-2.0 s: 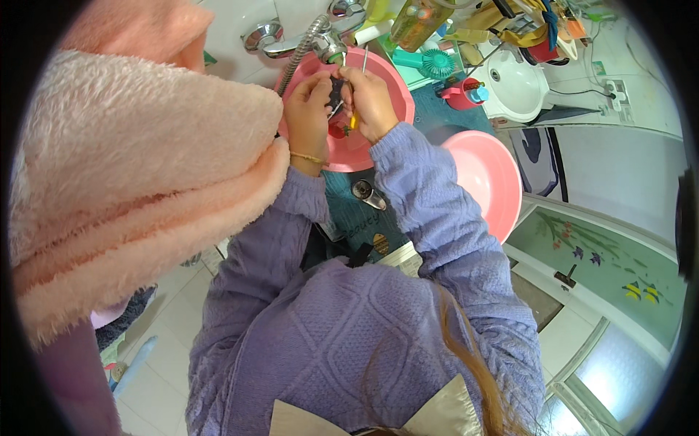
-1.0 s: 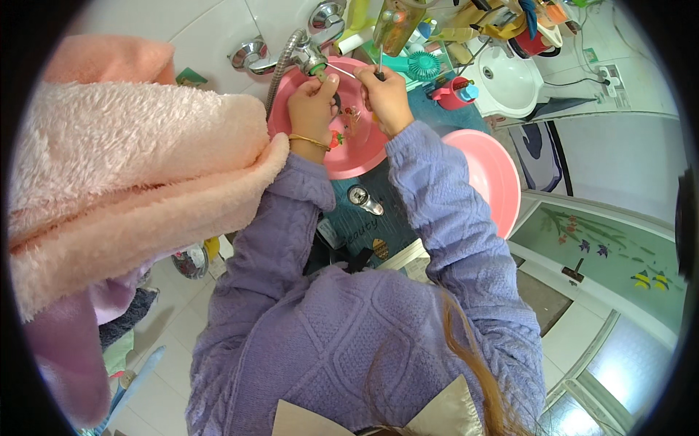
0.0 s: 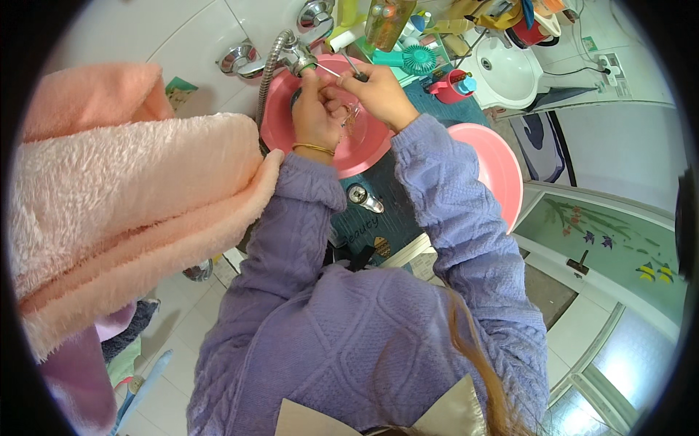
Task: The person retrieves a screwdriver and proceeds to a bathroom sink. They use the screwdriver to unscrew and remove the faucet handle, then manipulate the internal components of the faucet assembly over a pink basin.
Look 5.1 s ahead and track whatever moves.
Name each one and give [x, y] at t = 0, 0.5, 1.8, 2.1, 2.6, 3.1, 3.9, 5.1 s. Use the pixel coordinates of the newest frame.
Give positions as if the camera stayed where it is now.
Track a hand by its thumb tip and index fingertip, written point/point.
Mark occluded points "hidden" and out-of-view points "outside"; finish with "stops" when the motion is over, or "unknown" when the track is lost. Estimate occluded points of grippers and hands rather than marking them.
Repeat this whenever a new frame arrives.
yellow-handled screwdriver: [362, 77] [356, 82] [326, 206] [299, 248] [326, 224] [366, 215] [365, 200] hidden
chrome faucet cap ring: [303, 61] [303, 61] [303, 61] [303, 61] [303, 61] [303, 61] [303, 61] [290, 72]
thin white tape strip: [328, 70] [324, 70] [305, 212] [282, 254] [173, 287] hidden hidden hidden
left hand: [309, 72]/[328, 80] [308, 71]/[326, 81] [292, 212]/[298, 202] [282, 252]/[283, 247] [161, 290]/[161, 299] [151, 321]/[152, 327] [341, 237]/[342, 225] [320, 211]/[324, 205]
right hand: [340, 77]/[341, 81] [337, 78]/[340, 82] [311, 216]/[314, 212] [289, 256]/[290, 246] [311, 233]/[312, 223] [353, 223]/[352, 212] [374, 177]/[366, 186] [277, 72]/[291, 87]

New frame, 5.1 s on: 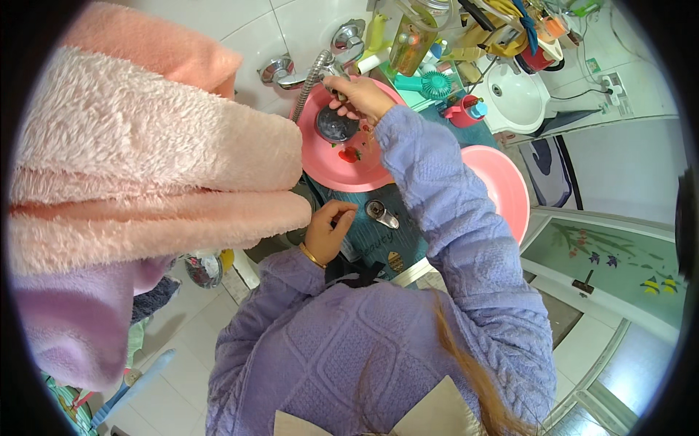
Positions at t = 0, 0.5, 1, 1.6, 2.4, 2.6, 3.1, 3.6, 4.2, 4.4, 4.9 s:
chrome faucet cap ring: [336, 83] [337, 85] [335, 79] [340, 82] [333, 84] [331, 84] [338, 83] [336, 83] [335, 84] [334, 89] [345, 102]
left hand: [351, 214]/[354, 209] [353, 213]/[354, 207] [360, 196]/[362, 191] [337, 132]/[332, 123] [350, 193]/[348, 180] [350, 196]/[349, 183] [355, 200]/[353, 187] [358, 204]/[357, 190] [360, 206]/[361, 193] stops
right hand: [323, 82]/[332, 97] [317, 91]/[334, 102] [321, 87]/[331, 100] [323, 88]/[340, 94] [331, 77]/[342, 77] [337, 75]/[337, 80] [346, 73]/[339, 80] [346, 71]/[334, 82] [345, 71]/[333, 84] [348, 68]/[333, 81] [356, 86]/[344, 92]

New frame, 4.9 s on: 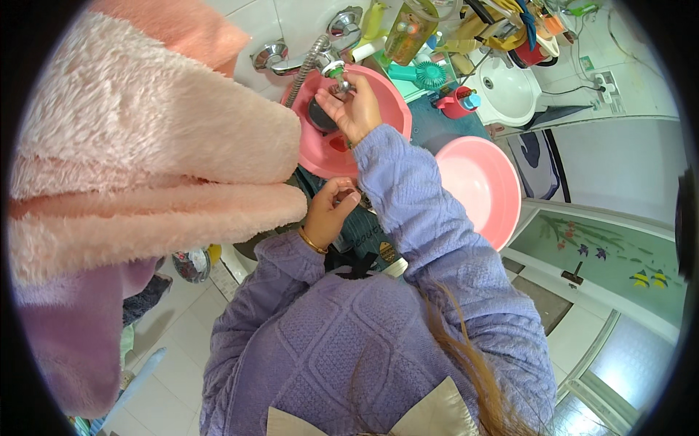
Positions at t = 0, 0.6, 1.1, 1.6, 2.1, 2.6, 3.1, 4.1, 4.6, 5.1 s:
chrome faucet cap ring: [343, 88] hidden hidden hidden [407, 185] hidden hidden hidden hidden hidden
left hand: [357, 197]/[355, 186] [358, 196]/[359, 186] [310, 162]/[320, 159] [303, 219]/[307, 221] [208, 278]/[202, 277] [320, 218]/[317, 212] [329, 212]/[329, 206] [333, 88]/[339, 86] [341, 85]/[349, 92] [347, 111]/[352, 114]
right hand: [351, 73]/[338, 79] [343, 69]/[346, 72] [315, 134]/[316, 126] [324, 222]/[331, 209] [393, 191]/[397, 179] [353, 90]/[346, 92] [340, 74]/[328, 87] [374, 68]/[368, 71] [352, 69]/[341, 82] [332, 82]/[348, 74]

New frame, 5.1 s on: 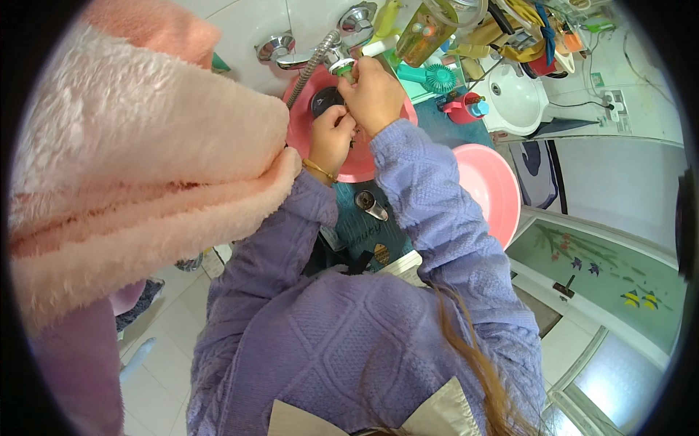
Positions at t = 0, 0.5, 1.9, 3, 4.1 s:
left hand: [353, 111]/[358, 114] [340, 141]/[345, 137] [321, 79]/[336, 77] [327, 129]/[325, 121] [306, 113]/[297, 95]
right hand: [340, 79]/[358, 72] [342, 76]/[347, 84] [335, 85]/[348, 88] [360, 117]/[366, 114] [325, 82]/[345, 82]

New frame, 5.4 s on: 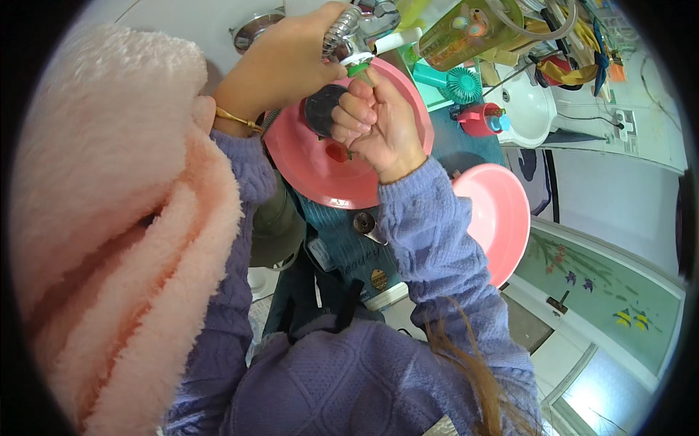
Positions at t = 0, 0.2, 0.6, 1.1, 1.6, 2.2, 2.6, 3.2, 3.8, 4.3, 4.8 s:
right hand: [376, 69]/[366, 95] [375, 73]/[361, 91] [353, 89]/[372, 90] [364, 77]/[351, 90] [373, 75]/[357, 89] [361, 82]/[356, 83] [367, 75]/[350, 84] [350, 86]/[360, 87] [357, 90]/[368, 95] [366, 82]/[366, 81] [373, 72]/[367, 94]

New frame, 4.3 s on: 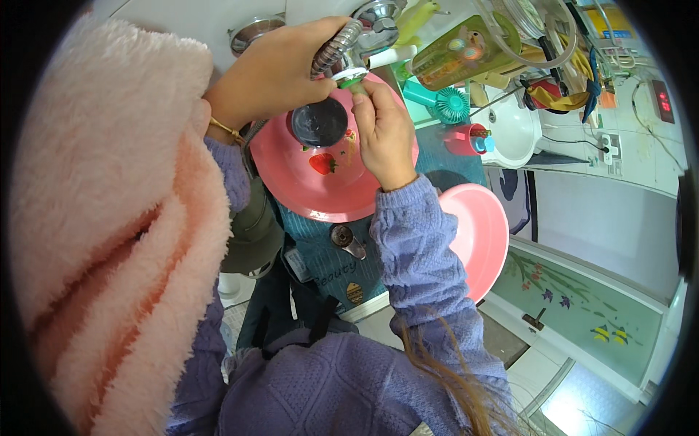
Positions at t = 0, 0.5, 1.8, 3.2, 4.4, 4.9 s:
thin white tape strip: hidden hidden [348, 75] [348, 75] [350, 73] [365, 73]
left hand: [331, 78]/[357, 22] [331, 79]/[355, 29] [336, 28]/[347, 9] [321, 44]/[348, 25] stops
right hand: [357, 96]/[357, 95] [365, 86]/[357, 108] [340, 94]/[365, 95] [347, 99]/[364, 100] [365, 88]/[372, 78] [376, 84]/[377, 88]

